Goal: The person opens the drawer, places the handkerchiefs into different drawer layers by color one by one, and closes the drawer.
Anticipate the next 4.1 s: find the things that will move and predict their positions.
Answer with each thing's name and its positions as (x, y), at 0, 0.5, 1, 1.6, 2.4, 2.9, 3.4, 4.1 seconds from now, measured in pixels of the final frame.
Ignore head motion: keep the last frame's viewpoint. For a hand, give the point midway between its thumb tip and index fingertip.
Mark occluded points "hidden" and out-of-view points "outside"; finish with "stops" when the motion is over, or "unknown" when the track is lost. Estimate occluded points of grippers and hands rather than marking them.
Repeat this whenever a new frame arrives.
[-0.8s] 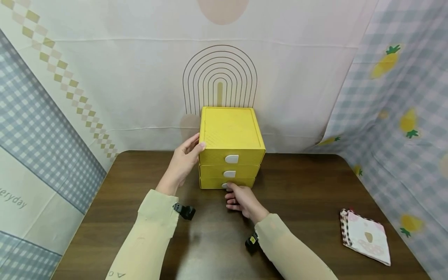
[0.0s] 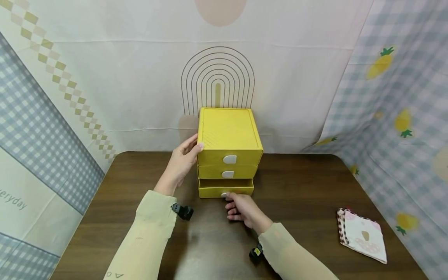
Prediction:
yellow bottom drawer with white handle: (225, 191) (227, 196) (227, 202) (228, 207) stops
right hand: (228, 195) (229, 204) (229, 215) (228, 224) (264, 220) (329, 206) unknown

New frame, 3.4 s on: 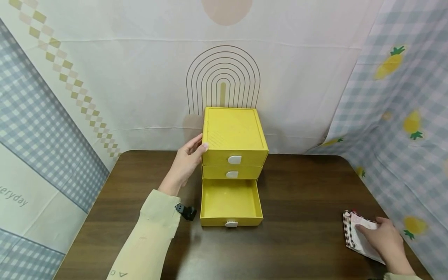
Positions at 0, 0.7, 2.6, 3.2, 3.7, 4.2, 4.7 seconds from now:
folded white and pink handkerchief with checkered trim: (369, 237) (365, 236) hidden (301, 198) (254, 197) (231, 195) (231, 198)

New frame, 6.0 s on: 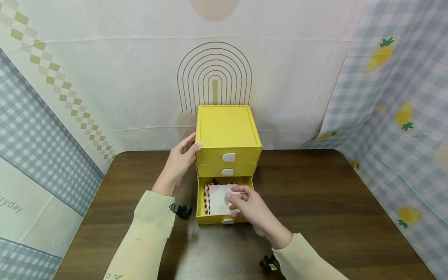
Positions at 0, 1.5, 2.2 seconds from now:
yellow bottom drawer with white handle: (225, 217) (226, 211) (226, 194)
right hand: (230, 192) (227, 218) (225, 200)

